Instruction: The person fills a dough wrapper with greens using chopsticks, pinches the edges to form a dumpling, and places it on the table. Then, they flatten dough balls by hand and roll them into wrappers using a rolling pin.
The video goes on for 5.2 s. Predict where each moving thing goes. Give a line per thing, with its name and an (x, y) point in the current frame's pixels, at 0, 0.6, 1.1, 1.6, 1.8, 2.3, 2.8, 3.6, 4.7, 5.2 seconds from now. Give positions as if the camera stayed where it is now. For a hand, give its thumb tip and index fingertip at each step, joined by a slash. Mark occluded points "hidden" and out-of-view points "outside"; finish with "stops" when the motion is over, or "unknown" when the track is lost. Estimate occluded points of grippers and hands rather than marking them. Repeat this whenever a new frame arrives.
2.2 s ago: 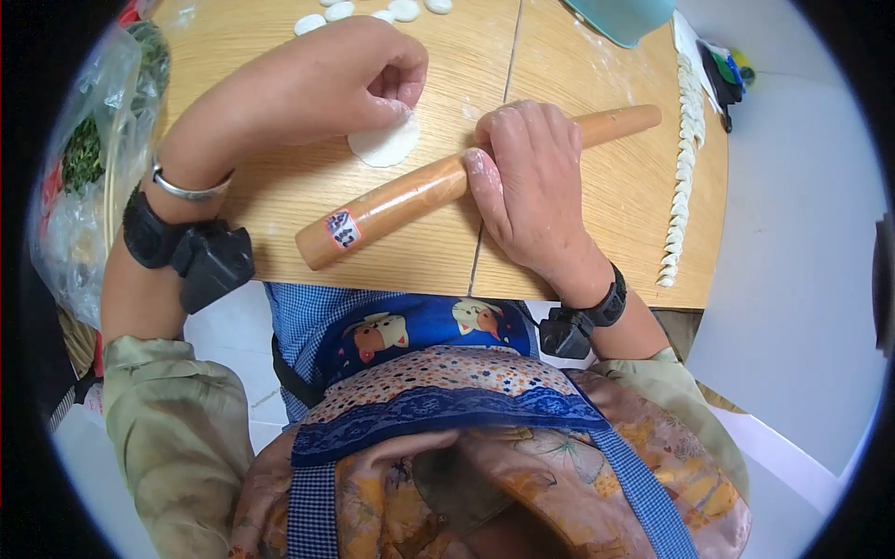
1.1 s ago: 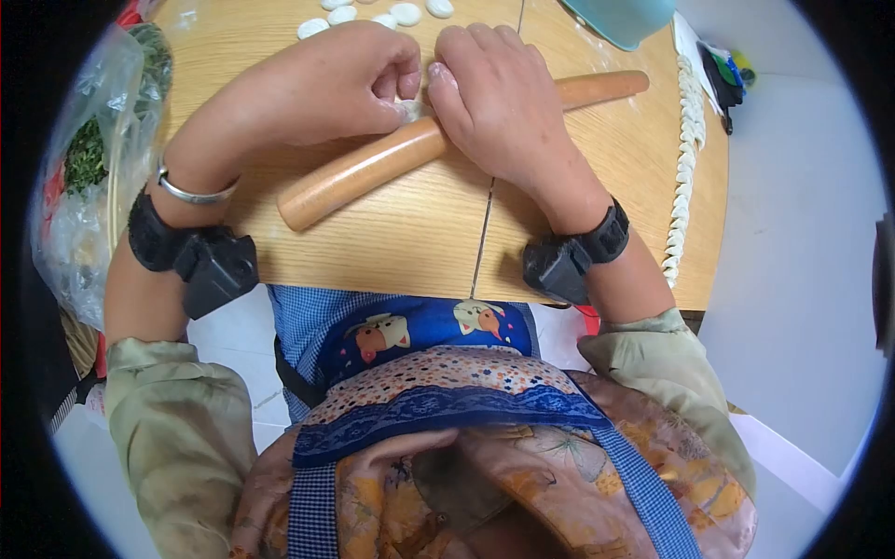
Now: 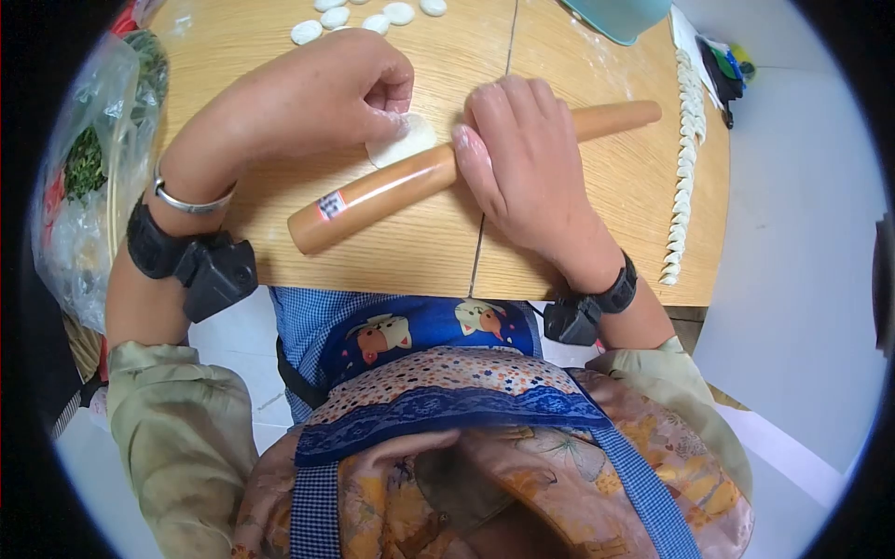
wooden rolling pin: (478, 154) (476, 154) (486, 172) (467, 124) (471, 147) (488, 174) (466, 128) (476, 149) (488, 174) (469, 135)
left hand: (395, 121)/(376, 118) (392, 124)/(379, 113) (405, 130)/(397, 125) (416, 79)/(383, 82) (404, 111)/(381, 110) (414, 118)/(398, 115) (412, 92)/(392, 93) (423, 97)/(393, 102) (414, 126)/(397, 117) (413, 94)/(399, 91)
right hand: (457, 143)/(477, 124) (450, 147)/(474, 118) (460, 193)/(485, 151) (430, 92)/(455, 70) (441, 139)/(470, 108) (452, 200)/(484, 155) (417, 99)/(450, 74) (434, 142)/(470, 112) (447, 205)/(482, 163) (424, 103)/(452, 71)

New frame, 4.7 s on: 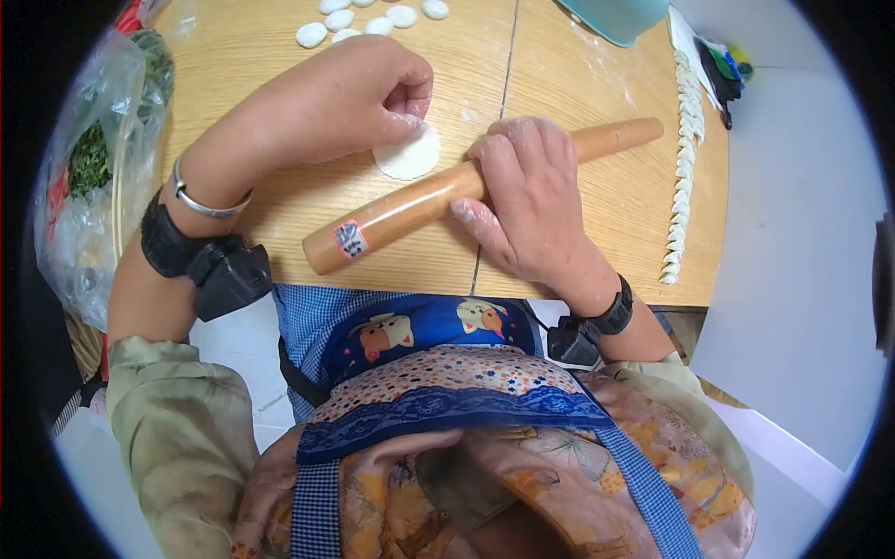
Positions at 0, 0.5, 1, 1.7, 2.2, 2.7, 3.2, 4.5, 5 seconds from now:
wooden rolling pin: (489, 173) (471, 135) (492, 175) (475, 140) (498, 183) (485, 142) (494, 175) (506, 123) (523, 141)
flat round dough wrapper: (407, 150) (401, 128) (405, 141) (416, 127) (407, 155) (406, 131) (407, 152) (418, 119) (414, 141)
left hand: (417, 127)/(400, 118) (416, 95)/(403, 92) (410, 120)/(409, 108) (417, 106)/(401, 103) (415, 137)/(412, 128) (415, 101)/(400, 97) (408, 126)/(398, 117) (419, 111)/(404, 107) (409, 120)/(408, 109)
right hand: (450, 204)/(484, 163) (427, 104)/(455, 73) (454, 214)/(480, 152) (447, 177)/(460, 121) (466, 203)/(489, 166) (446, 94)/(462, 85) (468, 163)/(485, 145) (442, 93)/(458, 81) (447, 147)/(473, 131)

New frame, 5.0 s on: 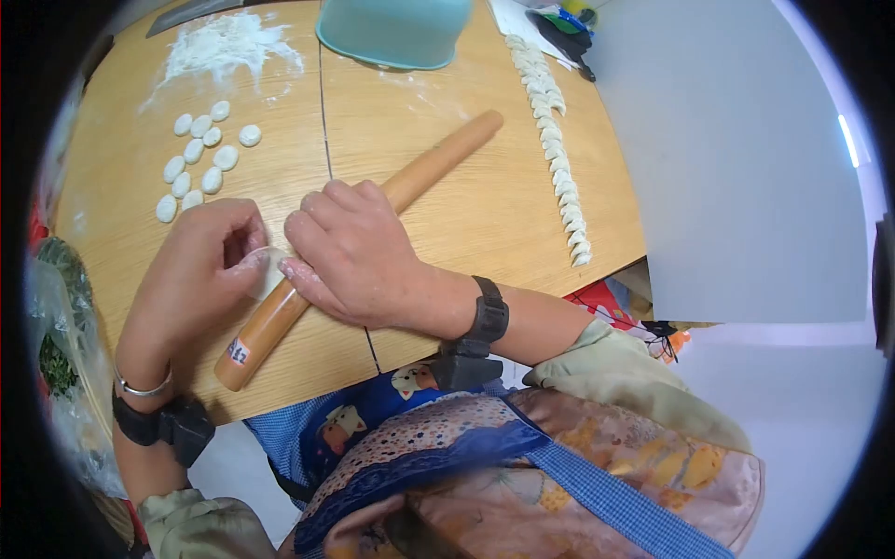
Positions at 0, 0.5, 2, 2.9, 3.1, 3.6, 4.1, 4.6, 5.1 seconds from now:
wooden rolling pin: (352, 228) (346, 235) (316, 255) (309, 242) (308, 241) (330, 268) (309, 229) (355, 200) (358, 196)
flat round dough wrapper: (268, 273) (264, 282) (255, 278) (250, 281) (248, 280) (253, 284) (253, 253) (253, 266) (253, 279)
left hand: (257, 257)/(253, 249) (257, 268)/(258, 255) (254, 245)/(243, 251) (252, 252)/(248, 244) (250, 247)/(247, 242) (256, 267)/(249, 261) (248, 240)/(243, 239) (253, 263)/(244, 262) (250, 270)/(250, 255)
right hand: (293, 267)/(306, 243) (291, 275)/(302, 255) (283, 241)/(287, 220) (262, 226)/(266, 202) (257, 225)/(265, 196) (309, 289)/(315, 252) (255, 228)/(270, 199) (275, 262)/(289, 229) (276, 264)/(289, 245)

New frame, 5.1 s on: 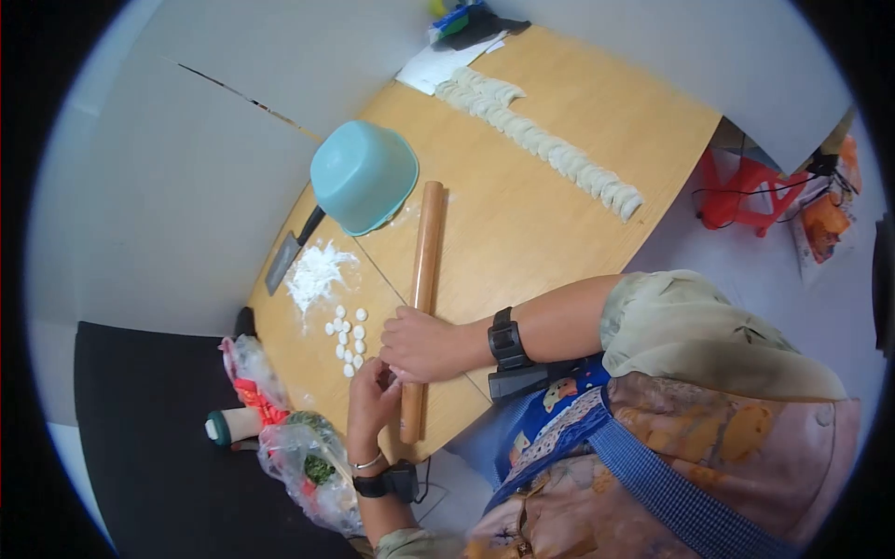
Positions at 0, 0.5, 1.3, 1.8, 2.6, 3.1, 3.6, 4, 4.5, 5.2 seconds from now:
wooden rolling pin: (421, 310) (427, 315) (416, 330) (418, 349) (426, 351) (421, 343) (425, 345) (419, 336) (432, 348) (427, 348)
left hand: (397, 377)/(393, 370) (394, 377)/(394, 376) (396, 389)/(396, 388) (387, 387)/(388, 390) (401, 391)/(398, 388) stops
right hand: (395, 373)/(400, 359) (401, 372)/(413, 358) (396, 371)/(398, 359) (409, 374)/(408, 362) (421, 376)/(417, 364) (405, 369)/(401, 356) (416, 379)/(408, 358) (400, 372)/(397, 351) (427, 380)/(415, 359) (420, 382)/(410, 358)

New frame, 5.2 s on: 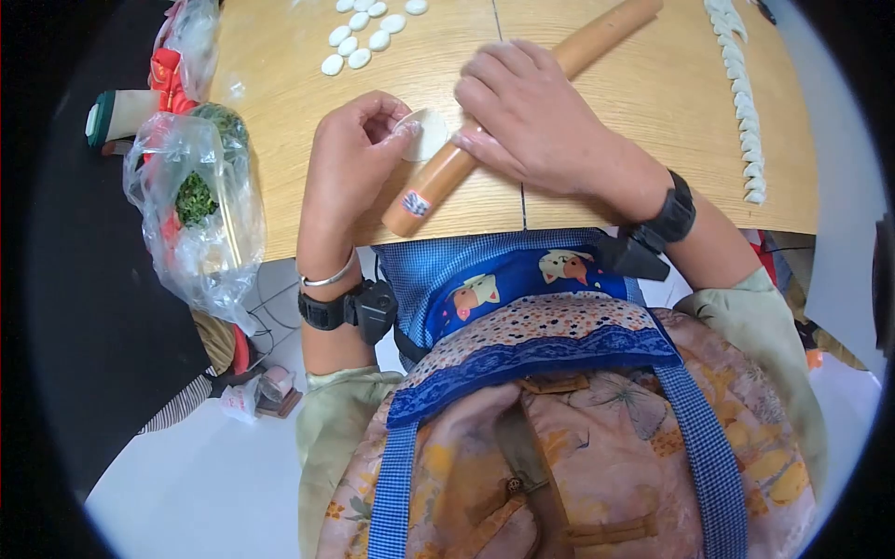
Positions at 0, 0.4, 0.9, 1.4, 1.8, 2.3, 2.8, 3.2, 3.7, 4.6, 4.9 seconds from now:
wooden rolling pin: (512, 103) (486, 79) (511, 114) (478, 77) (516, 114) (491, 90) (504, 97) (508, 83) (555, 113) outside (519, 113)
flat round dough wrapper: (422, 136) (401, 123) (407, 135) (402, 124) (415, 146) (407, 137) (421, 134) (422, 137) (309, 68) (270, 38) (270, 38)
small white dough piece: (331, 64) (331, 64) (331, 64) (331, 64) (331, 64) (331, 64) (331, 64) (331, 64) (331, 64) (333, 81) (303, 95)
left hand: (409, 128)/(404, 120) (401, 119)/(397, 106) (399, 119)/(399, 121) (401, 124)/(399, 122) (407, 136)/(399, 131) (412, 136)/(404, 134) (408, 128)/(402, 127) (402, 133)/(398, 134) (291, 64)/(287, 62) (335, 80)/(325, 69) (309, 91)/(311, 89)
right hand: (460, 138)/(469, 98) (429, 120)/(440, 84) (477, 160)/(488, 118) (409, 104)/(424, 67) (478, 163)/(490, 119) (421, 117)/(432, 76) (444, 138)/(456, 93) (531, 44)/(536, 23) (572, 60)/(599, 49) unknown

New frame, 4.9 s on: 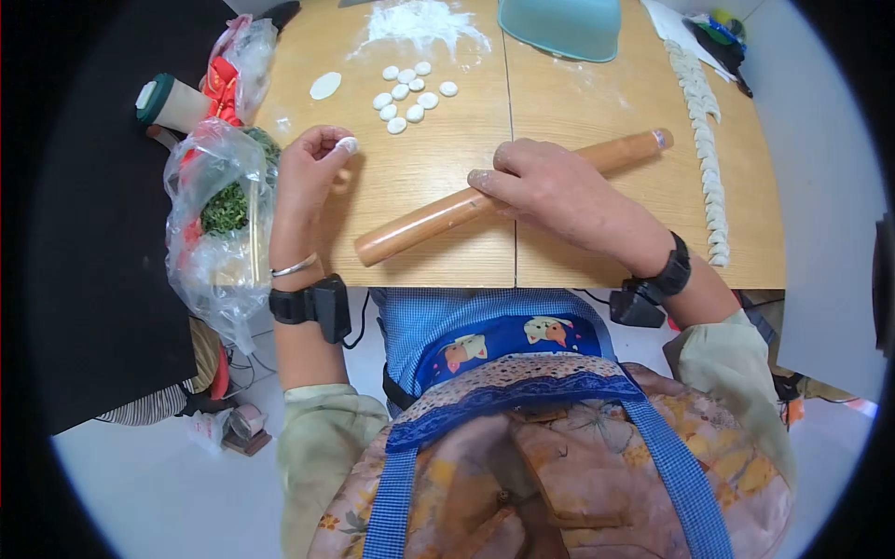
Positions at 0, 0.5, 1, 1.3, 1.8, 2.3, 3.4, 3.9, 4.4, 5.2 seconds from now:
wooden rolling pin: (520, 189) (525, 186) (513, 172) (505, 165) (512, 180) (511, 180) (508, 175) (514, 188) (507, 178) (509, 185)
small white dough piece: (347, 145) (475, 155) (474, 176) (467, 167) (470, 180) (460, 183) (460, 178) (458, 188) stops
left hand: (354, 144)/(354, 142) (479, 147)/(475, 144) (463, 160)/(454, 159) (465, 152)/(460, 154) (461, 169)/(457, 164) stops
right hand: (506, 202)/(486, 181) (500, 193)/(519, 172) (491, 158)/(496, 151) (477, 138)/(482, 128) (496, 166)/(503, 155) (495, 164)/(502, 153) (484, 154)/(493, 142) (496, 187)/(508, 171) (484, 163)/(493, 148) (491, 181)/(505, 167)

